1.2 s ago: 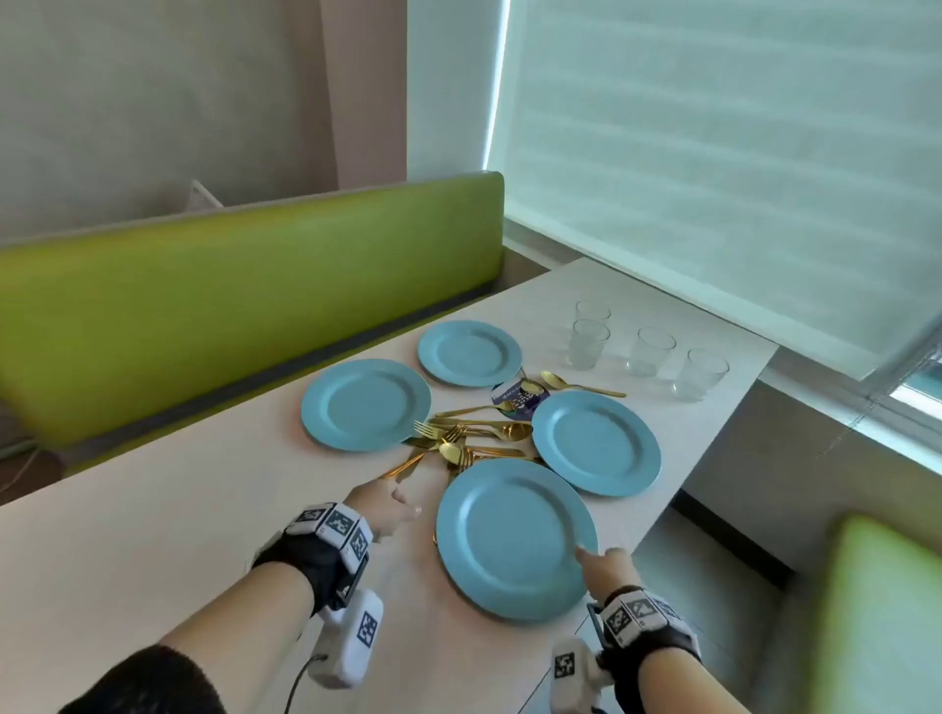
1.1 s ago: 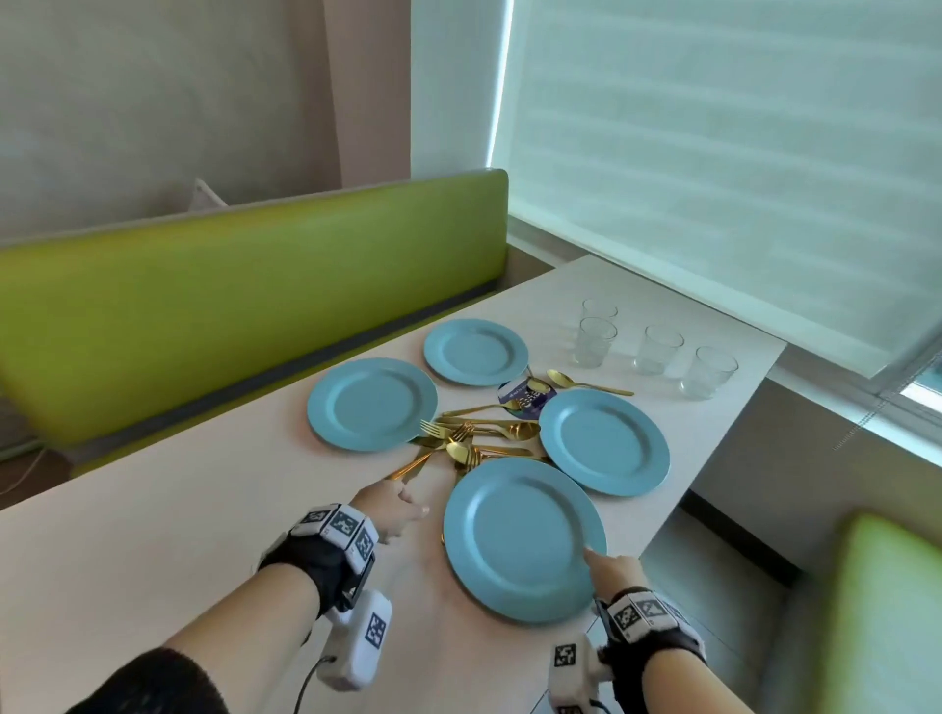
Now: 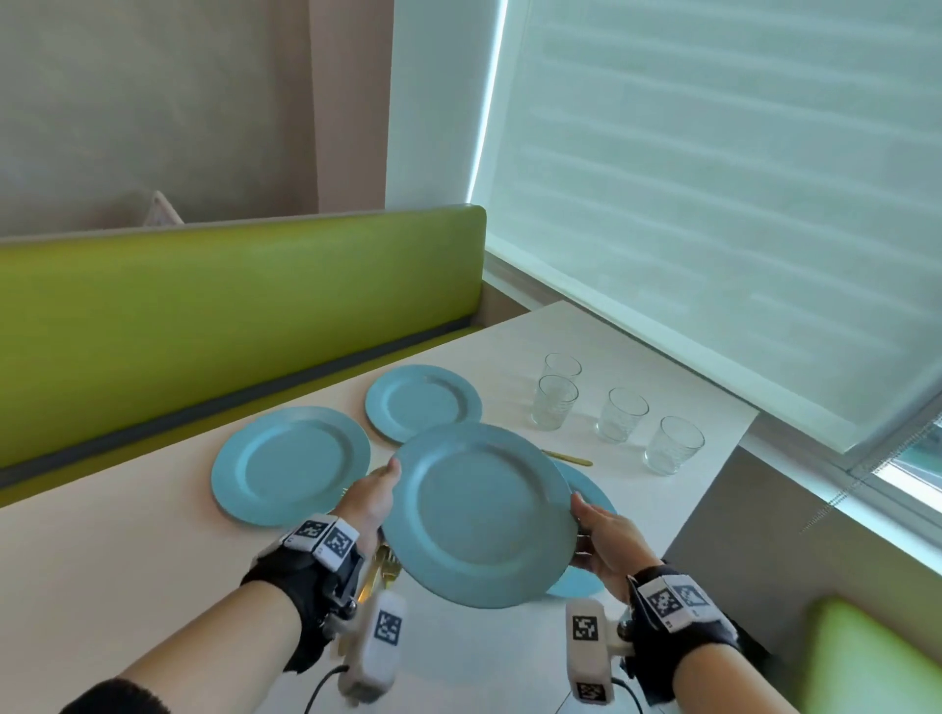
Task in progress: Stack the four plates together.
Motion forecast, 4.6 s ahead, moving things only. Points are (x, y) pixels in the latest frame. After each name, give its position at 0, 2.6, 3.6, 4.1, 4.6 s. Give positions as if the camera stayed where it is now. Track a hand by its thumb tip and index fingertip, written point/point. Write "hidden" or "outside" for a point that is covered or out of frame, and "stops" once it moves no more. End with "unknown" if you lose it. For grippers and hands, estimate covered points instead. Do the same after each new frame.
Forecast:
blue plate: (480, 512) (444, 479) (385, 431) (367, 411) (354, 400)
blue plate: (583, 527) (438, 485) (379, 438) (368, 415) (355, 406)
blue plate: (290, 465) (288, 461) (310, 445) (365, 420) (357, 405)
left hand: (395, 456)/(416, 473) (255, 496)/(250, 510) (208, 422)/(231, 418) (264, 405)/(286, 414) (266, 387)/(285, 398)
right hand: (571, 497)/(554, 512) (521, 443)/(501, 459) (476, 400)/(457, 416) (442, 382)/(437, 397) (463, 384)/(461, 402)

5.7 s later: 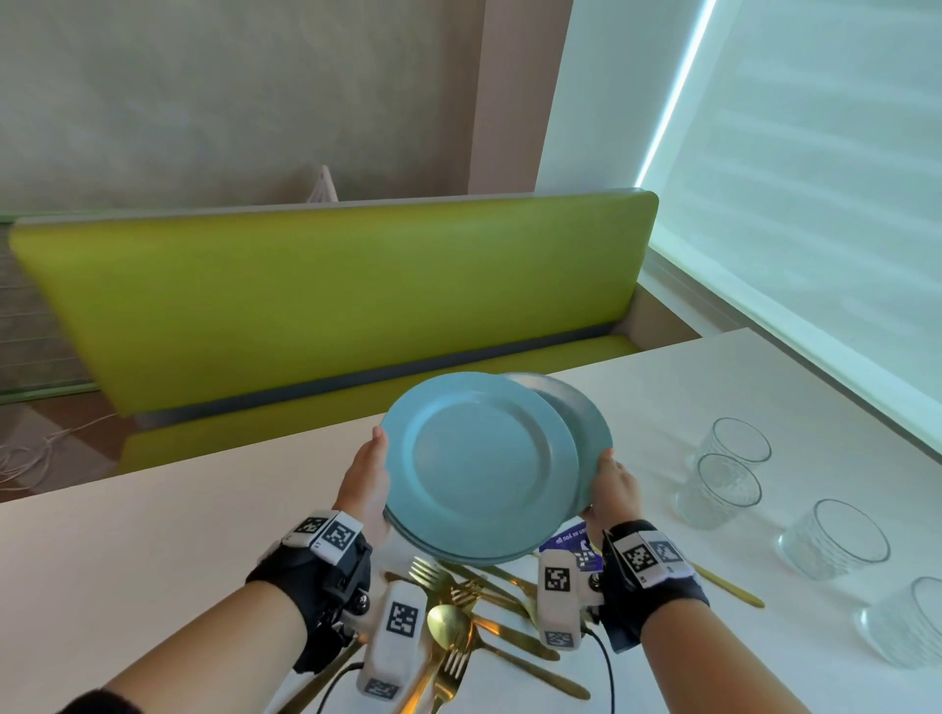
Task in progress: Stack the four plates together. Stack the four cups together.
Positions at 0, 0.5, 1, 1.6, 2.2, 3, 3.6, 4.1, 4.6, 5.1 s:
blue plate: (480, 464) (406, 548) (241, 637) (162, 680) (101, 627) (120, 583) (111, 564) stops
blue plate: (480, 470) (406, 553) (242, 642) (163, 686) (103, 630) (122, 586) (112, 568) stops
blue plate: (478, 474) (406, 556) (242, 646) (164, 689) (105, 633) (123, 589) (113, 571) stops
blue plate: (530, 453) (409, 560) (245, 649) (165, 692) (107, 636) (125, 593) (115, 575) stops
left hand: (376, 425)/(404, 431) (255, 496)/(290, 500) (91, 615)/(117, 601) (13, 662)/(28, 647) outside outside/(23, 582) (66, 530)/(63, 527) (438, 483)/(442, 480) (590, 466)/(596, 463) (628, 479)/(618, 467)
right hand: (603, 447)/(575, 463) (510, 577)/(503, 579) (306, 656)/(288, 679) outside (136, 622)/(123, 669) (112, 578)/(163, 594) (312, 682)/(330, 689) (678, 627)/(687, 638) (692, 515)/(753, 508) (680, 500)/(727, 489)

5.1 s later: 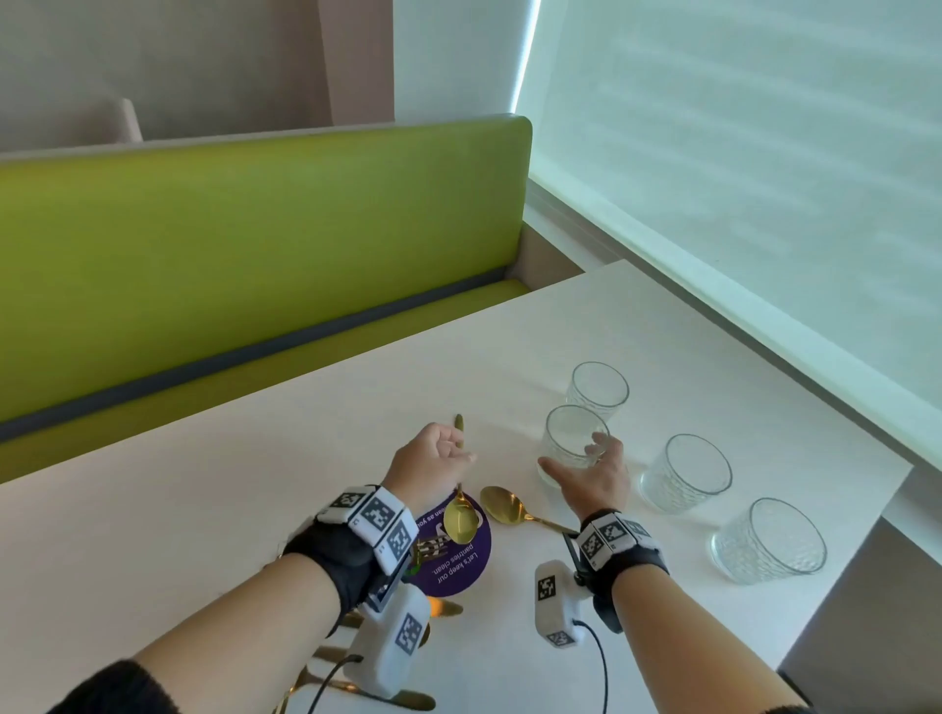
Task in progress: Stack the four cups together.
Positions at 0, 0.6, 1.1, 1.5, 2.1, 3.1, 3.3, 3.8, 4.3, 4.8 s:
clear glass cup: (571, 443) (487, 428) (435, 416) (427, 430) (243, 648) outside outside outside outside outside
clear glass cup: (595, 393) (595, 393) (596, 396) (587, 404) (404, 623) outside outside outside outside outside
left hand: (472, 451)/(464, 438) (516, 467)/(472, 418) (474, 442)/(427, 403) (470, 460)/(432, 421) outside/(279, 596) outside outside outside outside outside
right hand: (542, 457)/(590, 436) (498, 462)/(515, 410) (563, 408)/(627, 398) (561, 417)/(604, 407) (373, 625)/(442, 569) outside outside outside outside outside

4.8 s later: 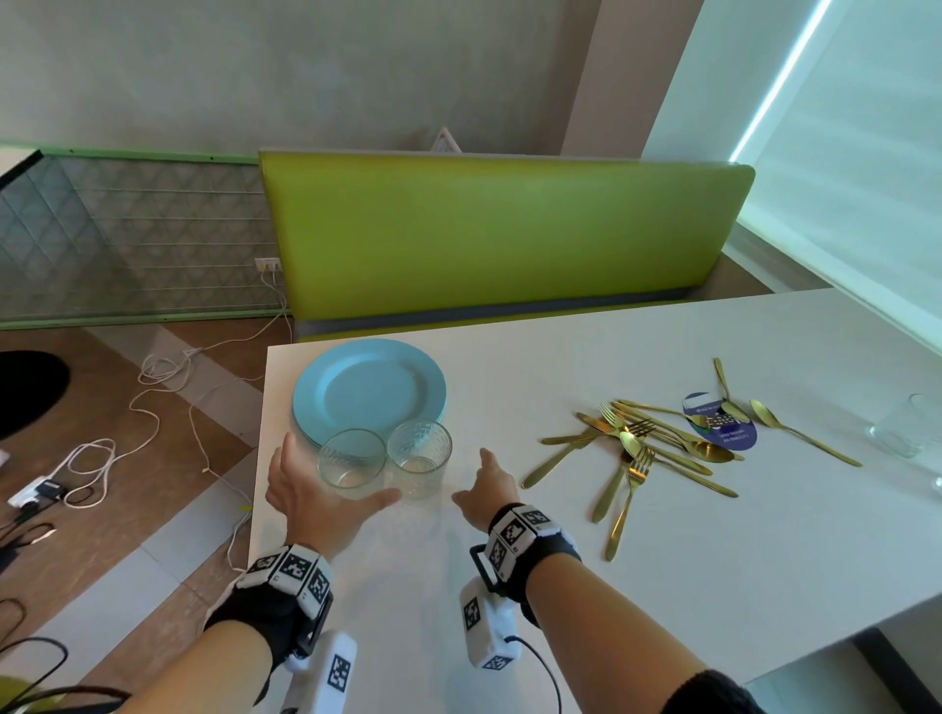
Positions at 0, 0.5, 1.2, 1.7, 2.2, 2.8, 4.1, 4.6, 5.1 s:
clear glass cup: (908, 425) (908, 425) (908, 425) (908, 425) (908, 425) (908, 425) (812, 466) (578, 528) (473, 539)
clear glass cup: outside outside outside outside (927, 442) (838, 385) (727, 435) (500, 524) (379, 543)
left hand: (413, 489)/(308, 438) (570, 387)/(546, 348) (809, 386)/(796, 376) (828, 410)/(812, 399) (920, 439)/(858, 404) (882, 402)/(825, 374) (794, 471)/(727, 419) (544, 560)/(492, 494) (411, 587)/(372, 516)
right hand: (462, 488)/(489, 445) (668, 474)/(690, 454) outside outside (888, 450)/(925, 444) (899, 452)/(933, 458) (784, 471)/(831, 456) (551, 555)/(593, 512) (445, 576)/(490, 519)

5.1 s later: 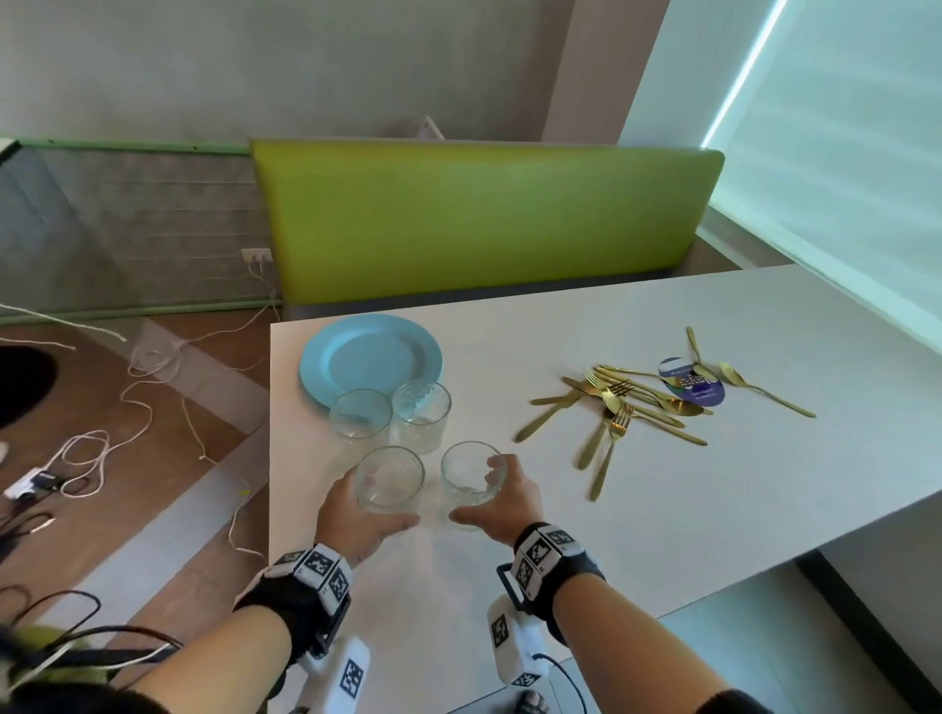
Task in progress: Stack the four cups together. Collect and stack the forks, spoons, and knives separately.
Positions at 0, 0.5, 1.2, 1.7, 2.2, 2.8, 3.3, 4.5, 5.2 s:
clear glass cup: (473, 481) (447, 473) (431, 450) (431, 450) (431, 450) (431, 450) hidden hidden hidden
clear glass cup: (389, 487) (376, 482) (369, 467) (369, 467) (369, 467) hidden hidden hidden hidden
gold fork: (553, 409) (553, 409) (553, 409) (553, 409) (582, 392) (584, 398) (568, 351) (578, 352) (558, 356)
gold fork: (608, 452) (608, 452) (608, 452) (608, 452) (608, 452) (608, 452) (614, 460) (585, 348) (563, 351)
gold fork: (634, 403) (634, 403) (634, 403) (634, 403) (634, 403) (634, 403) (634, 403) (634, 403) (614, 391)
left hand: (419, 522)/(381, 467) (402, 519)/(360, 472) (424, 499)/(322, 439) (513, 355)/(495, 327) (580, 392)/(570, 391) (574, 392)/(574, 395) (566, 360)/(565, 359) (578, 346)/(592, 350) (558, 347)/(570, 352)
right hand: (449, 512)/(487, 465) (427, 509)/(465, 454) (463, 499)/(470, 449) (599, 440)/(594, 423) (685, 440)/(678, 431) (629, 432)/(642, 432) (610, 449)/(616, 456) (648, 359)/(648, 362) (630, 386)/(619, 389)

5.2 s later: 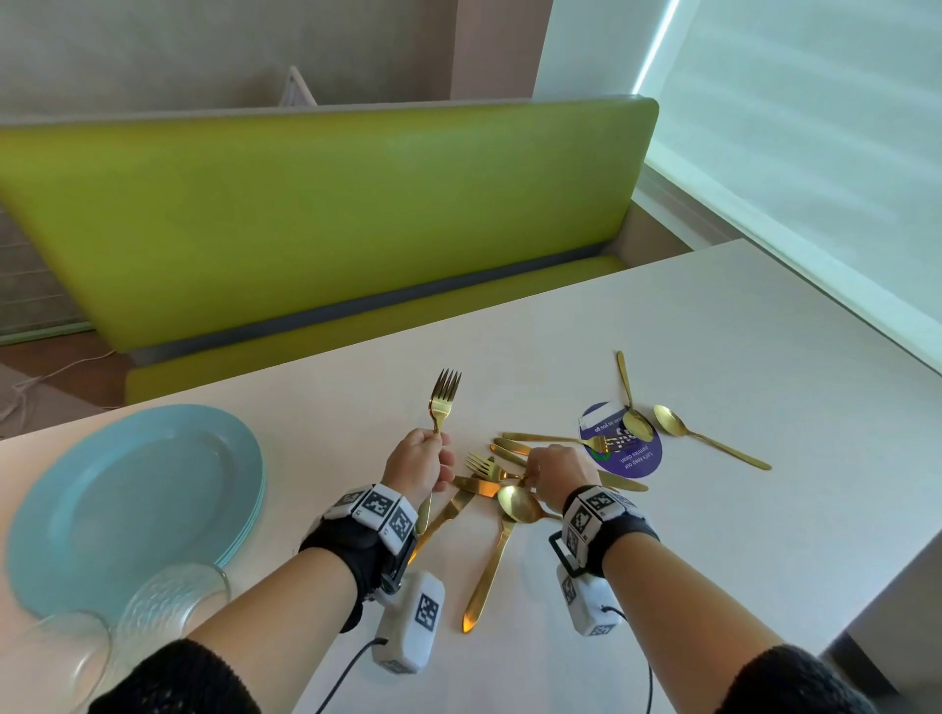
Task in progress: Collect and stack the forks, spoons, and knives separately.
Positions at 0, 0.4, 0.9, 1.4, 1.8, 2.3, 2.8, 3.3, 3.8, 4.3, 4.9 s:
gold fork: (434, 445) (425, 440) (459, 441) (448, 437) (441, 434) (432, 434) (465, 450) (485, 476) (469, 481) (456, 482) (479, 479)
gold fork: (436, 448) (427, 443) (461, 445) (450, 440) (443, 434) (434, 434) (467, 452) (488, 479) (472, 485) (459, 486) (482, 482)
gold fork: (518, 480) (515, 433) (471, 447) (453, 439) (445, 435) (435, 436) (469, 453) (490, 481) (474, 486) (461, 488) (484, 482)
gold fork: (555, 439) (555, 439) (555, 439) (555, 439) (554, 439) (547, 421) (478, 452) (491, 479) (474, 485) (461, 484) (484, 480)
gold spoon: (546, 514) (546, 514) (546, 514) (546, 514) (546, 514) (546, 514) (546, 514) (546, 514) (553, 517) (551, 510) (493, 472)
left hand: (432, 434)/(448, 442) (425, 429)/(441, 435) (463, 429)/(479, 438) (447, 429)/(464, 432) (439, 421)/(457, 424) (432, 421)/(448, 426) (474, 432)/(487, 442) (491, 464)/(502, 471) (476, 469)/(492, 475) (468, 469)/(480, 476) (486, 482)/(505, 474)
right hand: (538, 470)/(527, 471) (522, 429)/(516, 432) (468, 436)/(474, 447) (512, 427)/(512, 436) (564, 441)/(570, 437) (543, 416)/(549, 411) (474, 449)/(494, 461) (499, 474)/(509, 477) (556, 518)/(557, 513) (555, 516)/(557, 524) (489, 472)/(497, 481)

